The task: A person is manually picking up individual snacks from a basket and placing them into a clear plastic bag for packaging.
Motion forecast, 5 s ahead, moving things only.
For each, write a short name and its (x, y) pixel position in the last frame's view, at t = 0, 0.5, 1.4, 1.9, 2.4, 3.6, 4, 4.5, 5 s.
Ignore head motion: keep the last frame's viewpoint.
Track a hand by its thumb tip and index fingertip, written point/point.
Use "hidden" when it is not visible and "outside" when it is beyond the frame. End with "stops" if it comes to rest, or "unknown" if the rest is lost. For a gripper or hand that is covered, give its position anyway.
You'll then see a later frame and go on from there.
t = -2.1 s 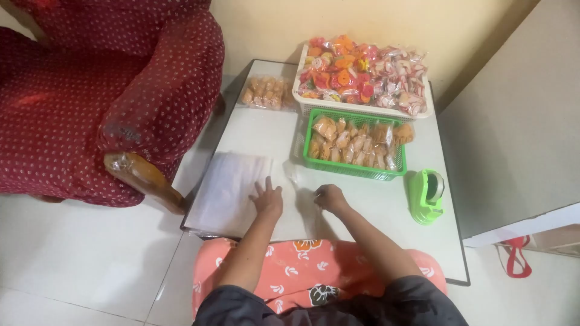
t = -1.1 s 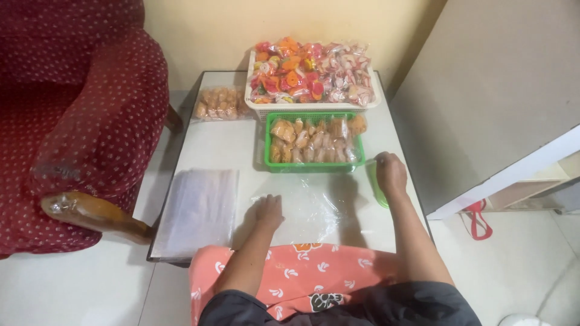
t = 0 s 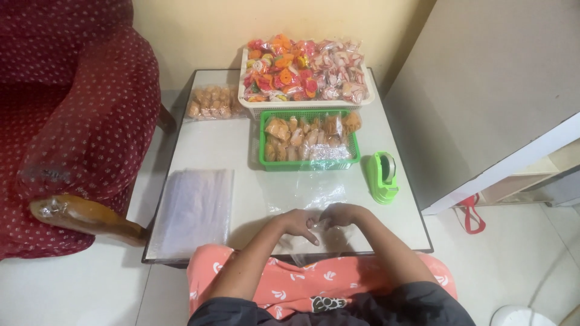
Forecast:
clear plastic bag: (306, 204) (303, 199) (307, 197) (310, 192) (316, 188) (305, 192) stops
wrapped brown snack: (333, 125) (333, 125) (333, 125) (333, 125) (331, 120) (317, 193) (314, 195) (311, 185) (308, 189)
left hand: (319, 245)/(315, 223) (293, 183)/(294, 180) (292, 194)/(295, 183) (297, 196)/(296, 179) (298, 179)/(297, 171) (297, 202)/(304, 178) (307, 215)/(311, 188) (291, 207)/(303, 179) (296, 205)/(305, 178)
right hand: (328, 227)/(319, 219) (322, 198)/(317, 198) (328, 183)/(320, 177) (331, 158)/(326, 154) (338, 125)/(342, 118) (324, 196)/(325, 187) (311, 197)/(316, 191) (320, 196)/(320, 190) (316, 201)/(317, 189)

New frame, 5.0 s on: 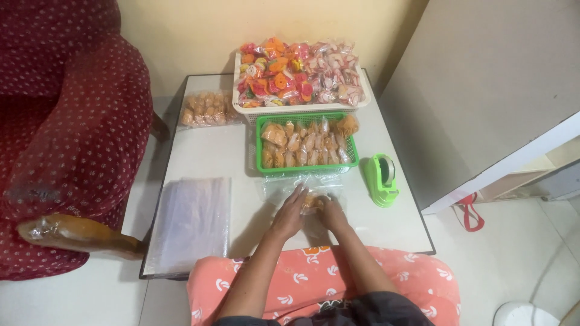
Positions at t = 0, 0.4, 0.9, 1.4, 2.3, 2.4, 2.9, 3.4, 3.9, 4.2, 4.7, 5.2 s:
wrapped brown snack: (348, 125) (348, 125) (348, 125) (348, 136) (308, 207) (306, 197) (312, 193) (309, 200) stops
wrapped brown snack: (275, 134) (275, 134) (275, 134) (275, 134) (275, 134) (275, 134) (275, 134) (275, 134) (275, 134) (275, 134) (276, 137) (303, 143)
left hand: (298, 216)/(306, 189) (298, 211)/(304, 189) (299, 204)/(302, 182) (295, 201)/(301, 182) (294, 212)/(298, 185) (296, 213)/(300, 187) (292, 214)/(301, 187) (300, 211)/(307, 190) (297, 202)/(303, 185) (299, 195)/(301, 182) (301, 193)/(300, 180) (297, 199)/(297, 185)
right hand: (318, 209)/(318, 196) (316, 196)/(313, 194) (362, 136)/(363, 123) (354, 138)/(357, 131) (312, 215)/(309, 199) (308, 212)/(303, 198) (319, 210)/(312, 205) (332, 182)/(329, 177) (321, 155)/(319, 153) (298, 143)/(295, 138) (279, 144)/(285, 134) (302, 153)/(313, 138)

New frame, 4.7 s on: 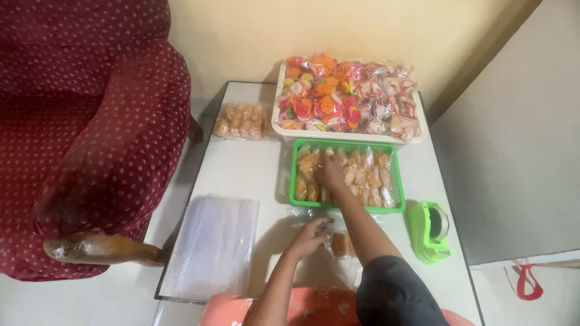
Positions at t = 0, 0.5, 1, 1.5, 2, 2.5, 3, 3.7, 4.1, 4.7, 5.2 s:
clear plastic bag: (333, 243) (334, 246) (334, 252) (337, 257) (337, 252) stops
wrapped brown snack: (311, 164) (341, 180) (361, 240) (339, 256) (329, 258) (345, 249) (346, 249) (344, 247) (347, 252) hidden hidden
wrapped brown snack: hidden hidden (389, 205) (389, 205) (389, 205) (389, 205) (387, 196) (383, 195) (373, 216) (342, 249) (342, 262)
left hand: (333, 238)/(332, 220) (326, 241)/(328, 225) (327, 257)/(327, 236) (321, 271)/(336, 240) (328, 274)/(340, 244) (328, 253)/(337, 238) (330, 250)/(337, 233) (331, 251)/(341, 234) (335, 256)/(349, 235) (330, 259)/(343, 237) (332, 257)/(342, 239)
right hand: (312, 170)/(321, 160) (337, 187)/(351, 171) (363, 247)/(372, 231) (330, 268)/(336, 253) (326, 256)/(331, 243) (366, 243)/(365, 246) (383, 196)/(387, 194) (383, 190)/(384, 192) (385, 223)/(386, 210) (349, 261)/(344, 249) (368, 244)/(365, 237)

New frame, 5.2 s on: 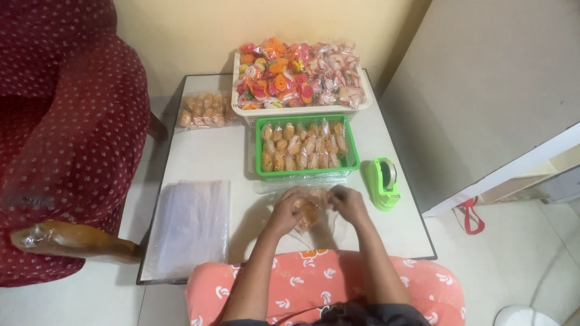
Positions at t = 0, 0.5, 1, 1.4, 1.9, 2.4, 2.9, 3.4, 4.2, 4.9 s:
wrapped brown snack: (308, 213) (306, 215) (306, 215) (304, 216) (301, 220) (297, 223) (297, 219) hidden hidden hidden
wrapped brown snack: (334, 160) (334, 159) (335, 157) (337, 176) (313, 211) (315, 219) (317, 217) hidden hidden hidden
left hand: (300, 212)/(307, 195) (300, 209)/(306, 199) (300, 210)/(307, 198) (302, 214)/(307, 197) (300, 222)/(311, 205) (304, 246)/(286, 213) (289, 237)/(278, 214) (293, 213)/(292, 206) (290, 226)/(279, 210) (285, 206)/(284, 193)
right hand: (332, 198)/(329, 194) (337, 160)/(337, 155) (330, 160)/(337, 147) (344, 184)/(362, 157) (323, 234)/(321, 222) (306, 243)/(326, 206) (323, 230)/(329, 213) (340, 220)/(342, 188) (330, 217)/(333, 211) (340, 195)/(334, 191)

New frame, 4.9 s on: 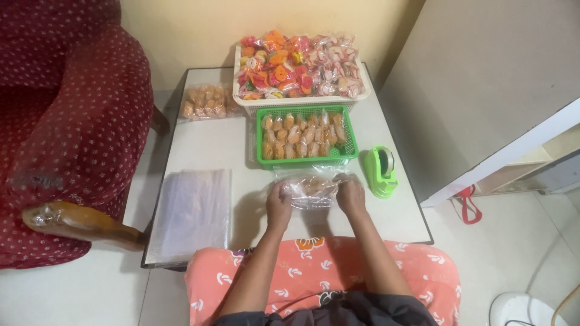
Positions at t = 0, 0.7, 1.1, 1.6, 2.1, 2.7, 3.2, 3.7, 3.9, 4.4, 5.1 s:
clear plastic bag: (312, 191) (315, 198) (314, 202) (316, 202) (314, 202) (317, 203) (318, 204) (317, 204) (316, 205) (320, 206) (322, 208)
left hand: (286, 192)/(286, 180) (300, 203)/(300, 208) (305, 228)/(292, 203) (301, 210)/(286, 203) (300, 215)/(285, 205) (302, 213)/(289, 204) (302, 211)/(300, 211) (300, 197)/(294, 199) (296, 205)/(285, 201) (306, 217)/(295, 208) (295, 207)/(286, 200)
right hand: (341, 184)/(335, 180) (334, 210)/(339, 206) (323, 221)/(326, 217) (317, 211)/(316, 202) (333, 206)/(332, 204) (333, 216)/(341, 211) (333, 211)/(336, 212) (340, 197)/(340, 193) (332, 205)/(332, 198) (332, 204)/(330, 201) (306, 210)/(296, 196)

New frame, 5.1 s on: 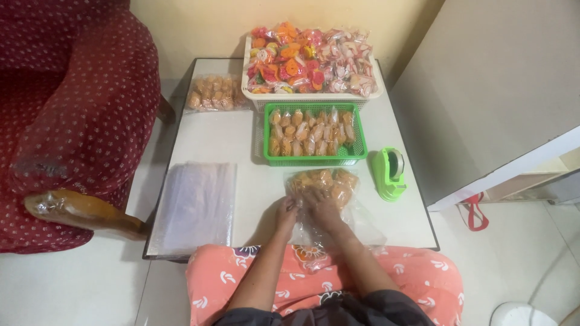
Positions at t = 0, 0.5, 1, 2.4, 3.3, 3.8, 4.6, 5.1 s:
left hand: (299, 204)/(290, 196) (298, 205)/(294, 197) (300, 204)/(298, 194) (305, 206)/(299, 195) (294, 206)/(298, 188) (292, 201)/(305, 185) stops
right hand: (310, 208)/(300, 193) (308, 207)/(311, 194) (308, 212)/(308, 198) (304, 204)/(309, 191) (300, 207)/(300, 191) (296, 193)/(303, 178) (302, 202)/(301, 192) (305, 203)/(303, 191)

